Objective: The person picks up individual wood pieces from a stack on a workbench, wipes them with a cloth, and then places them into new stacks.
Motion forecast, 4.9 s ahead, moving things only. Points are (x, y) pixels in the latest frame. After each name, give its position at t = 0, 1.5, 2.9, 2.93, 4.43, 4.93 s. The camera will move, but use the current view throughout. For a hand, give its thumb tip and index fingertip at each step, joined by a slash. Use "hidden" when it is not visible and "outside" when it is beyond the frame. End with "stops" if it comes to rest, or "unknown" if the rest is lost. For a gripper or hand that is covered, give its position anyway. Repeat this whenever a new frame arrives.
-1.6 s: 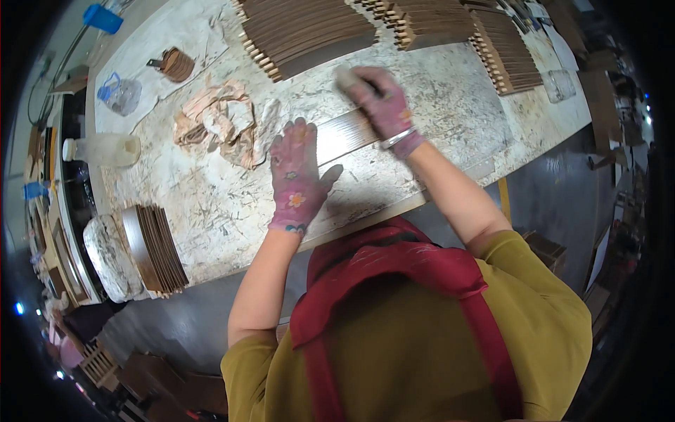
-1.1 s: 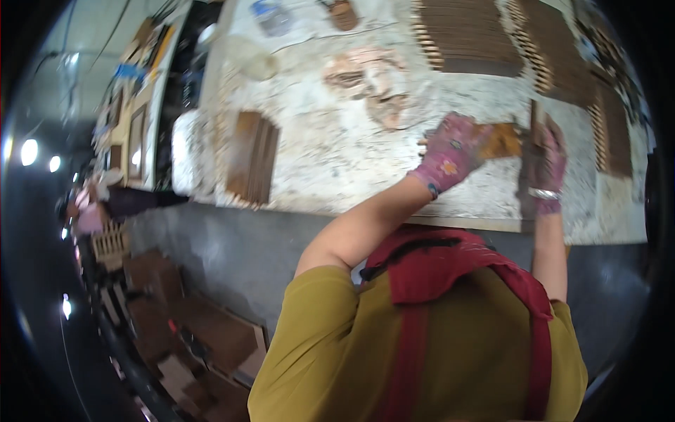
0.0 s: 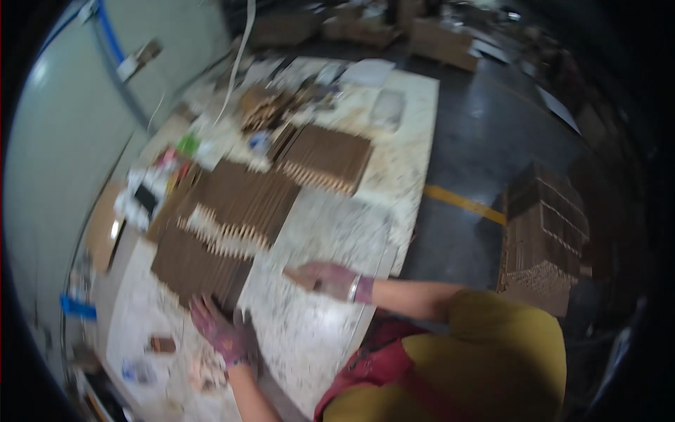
small brown sanding block: (298, 277) (328, 272) (348, 267) (346, 271) (304, 252) (262, 279)
glossy brown wooden slat: hidden (257, 293) (296, 319) (296, 319) (298, 317) (287, 329)
glossy brown wooden slat: hidden (267, 296) (300, 323) (300, 323) hidden hidden
left hand: (234, 314)/(202, 296) (268, 312)/(235, 293) (235, 357)/(218, 344) (226, 364)/(211, 351) (328, 326)/(316, 314) (300, 354)/(261, 341)
right hand: (306, 270)/(298, 272) (331, 262)/(325, 261) (354, 264)/(342, 260) (350, 263)/(339, 262) (305, 267)/(300, 258) (265, 281)/(264, 273)

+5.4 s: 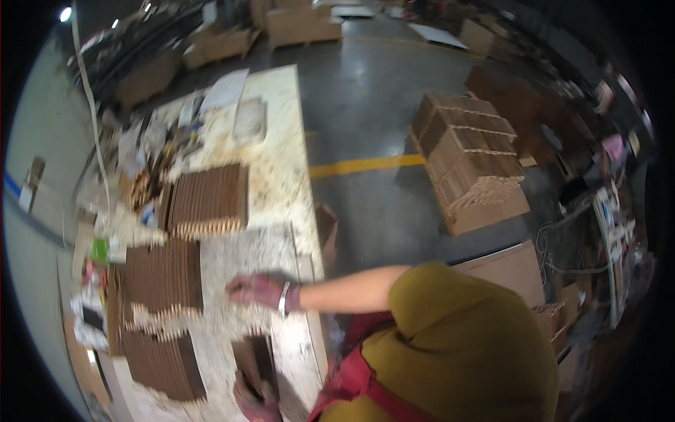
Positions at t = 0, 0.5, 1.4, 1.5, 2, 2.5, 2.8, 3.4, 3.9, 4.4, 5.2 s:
small brown sanding block: (233, 291) (251, 318) (252, 380) (273, 404) (218, 365) (255, 337) (276, 386) (281, 296) (263, 305) (245, 328) (232, 314)
glossy brown wooden slat: (254, 368) (262, 359) (270, 366) (264, 360) (261, 366) (261, 365) (262, 357) stops
glossy brown wooden slat: hidden (265, 365) (261, 377) (261, 378) (259, 385) stops
left hand: (267, 383)/(240, 372) (279, 367)/(241, 361) (297, 350)/(276, 343) (294, 346)/(280, 340) (279, 375)/(250, 374) (255, 387)/(246, 379) (254, 370)/(239, 370) (267, 366)/(236, 356) (259, 364)/(244, 361) (288, 363)/(268, 354) (276, 360)/(238, 354)
right hand: (231, 301)/(228, 295) (251, 316)/(247, 310) (259, 379)/(247, 375) (277, 398)/(268, 400) (225, 370)/(212, 360) (262, 342)/(251, 333) (286, 384)/(274, 386) (285, 300)/(271, 292) (266, 310)/(255, 296) (247, 334)/(238, 323) (231, 315)/(226, 307)

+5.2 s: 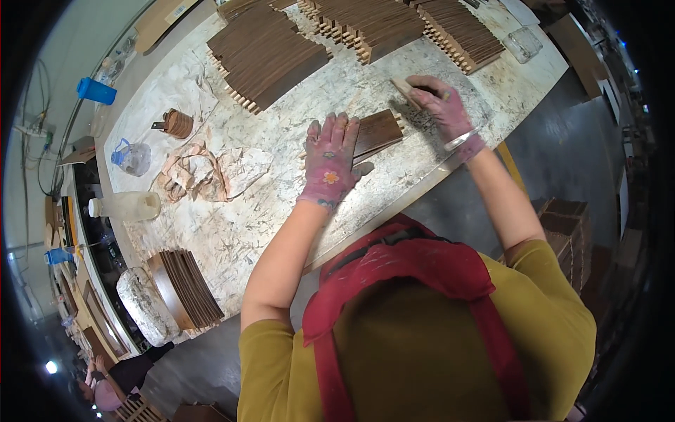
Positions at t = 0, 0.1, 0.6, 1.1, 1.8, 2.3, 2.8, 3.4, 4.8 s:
small brown sanding block: (406, 94) (372, 101) (369, 96) (412, 95) (396, 120) (420, 150) (400, 108) (345, 141) (404, 96)
glossy brown wooden slat: (356, 140) (355, 140) (350, 137) (157, 272) hidden hidden hidden hidden hidden
glossy brown wooden slat: (345, 155) (345, 155) (345, 155) (345, 155) (359, 144) (360, 143) (358, 144) (349, 151) (357, 146)
left hand: (366, 162)/(354, 119) (366, 163)/(354, 120) (369, 159)/(349, 113) (171, 271)/(144, 266) (356, 167)/(354, 137) (357, 164)/(357, 137) (355, 164)/(356, 137) (392, 177)/(383, 148) (327, 182)/(305, 148)
right hand: (409, 93)/(405, 85) (379, 99)/(373, 91) (389, 87)/(383, 78) (426, 94)/(417, 84) (400, 118)/(399, 107) (423, 146)/(422, 134) (399, 112)/(395, 104) (351, 150)/(341, 134) (399, 98)/(401, 88)

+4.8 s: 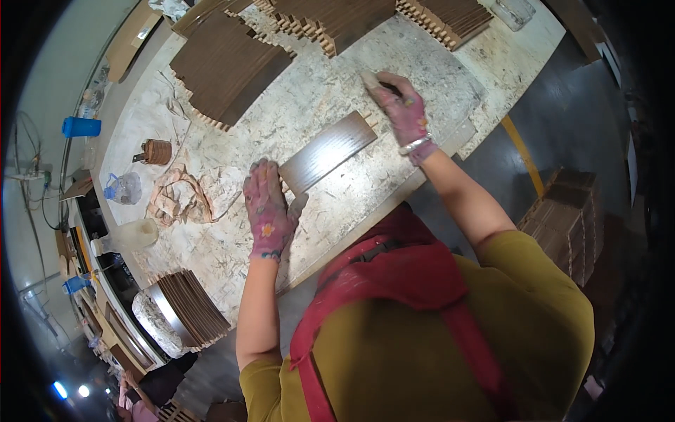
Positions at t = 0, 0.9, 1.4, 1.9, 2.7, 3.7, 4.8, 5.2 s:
small brown sanding block: (373, 87) (363, 94) (349, 113) (302, 207) (300, 190) (342, 79) (373, 97) (389, 108)
glossy brown wooden slat: (328, 152) (301, 126) (323, 151) (323, 149) (325, 148) (319, 157) (166, 312) (162, 324)
left hand: (305, 191)/(277, 162) (310, 149)/(286, 119) (329, 171)/(314, 137) (316, 155)/(314, 124) (380, 172)/(361, 145) (328, 149)/(331, 127) (180, 299)/(152, 294) (223, 152)/(202, 124)
right hand: (366, 91)/(369, 78) (373, 87)/(366, 82) (353, 118)/(355, 105) (312, 213)/(303, 205) (316, 185)/(302, 181) (348, 81)/(344, 61) (383, 95)/(374, 81) (400, 112)/(386, 101)

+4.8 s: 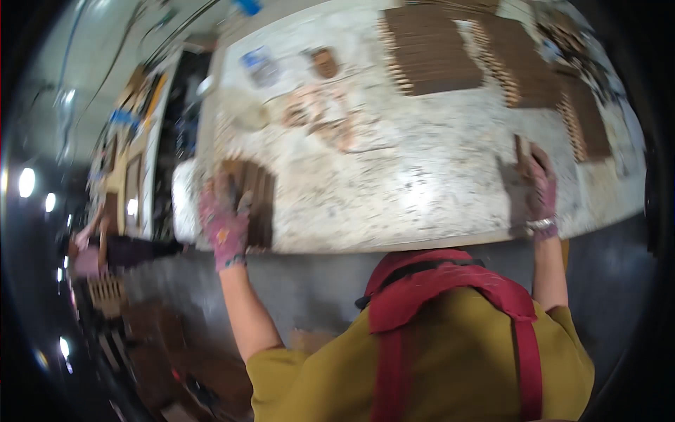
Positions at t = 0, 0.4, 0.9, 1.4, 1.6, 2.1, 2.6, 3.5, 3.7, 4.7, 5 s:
small brown sanding block: (522, 156) (522, 171) (475, 147) (480, 154) (482, 157) (509, 160) (511, 165) (517, 165) (520, 163) (523, 178) (519, 167)
bunch of brown wooden slats: hidden hidden hidden hidden hidden (447, 76) (445, 81) (462, 133) (467, 141) (477, 159) (480, 170)
left hand: (252, 192)/(229, 168) (416, 109)/(417, 77) (234, 172)/(227, 166) (236, 176)/(226, 165) (237, 177)/(226, 166) (429, 101)/(426, 66) (435, 104)/(436, 68) (452, 161)/(467, 121) (461, 169)/(472, 133) (469, 186)/(483, 137) (472, 196)/(479, 145)
right hand: (531, 159)/(528, 146) (528, 180)/(523, 165) (492, 146)/(479, 135) (493, 153)/(484, 143) (492, 157)/(484, 146) (522, 160)/(512, 152) (521, 164)/(512, 157) (529, 167)/(519, 160) (533, 167)/(522, 156) (533, 181)/(526, 164) (531, 170)/(523, 159)

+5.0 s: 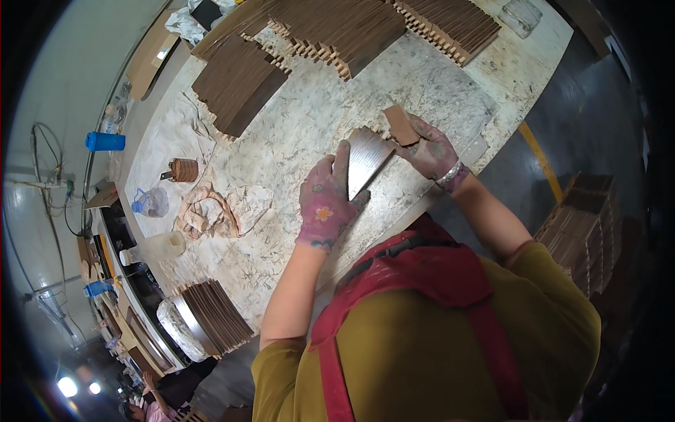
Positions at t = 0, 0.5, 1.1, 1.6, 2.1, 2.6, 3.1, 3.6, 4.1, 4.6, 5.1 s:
small brown sanding block: (401, 124) (376, 124) (339, 152) (379, 92) (305, 192) (309, 159) (381, 97) (415, 113) (370, 125) (380, 188) (409, 140)
bunch of brown wooden slats: (353, 169) (347, 175) (341, 187) (349, 174) stops
left hand: (367, 193)/(340, 144) (373, 178)/(352, 142) (390, 190)/(379, 164) (401, 193)/(381, 158) (409, 197)/(388, 166) (359, 213)/(322, 182) (363, 204)/(340, 159) (337, 184)/(325, 172) (357, 188)/(340, 152) (344, 170)/(333, 143) (343, 169)/(335, 145)
right hand: (415, 119)/(402, 113) (376, 130)/(378, 115) (343, 165)/(336, 144) (382, 105)/(370, 101) (317, 187)/(305, 186) (313, 165)/(311, 146) (391, 93)/(387, 80) (423, 114)/(417, 96) (370, 127)/(371, 110) (390, 208)/(383, 186) (411, 147)/(402, 140)

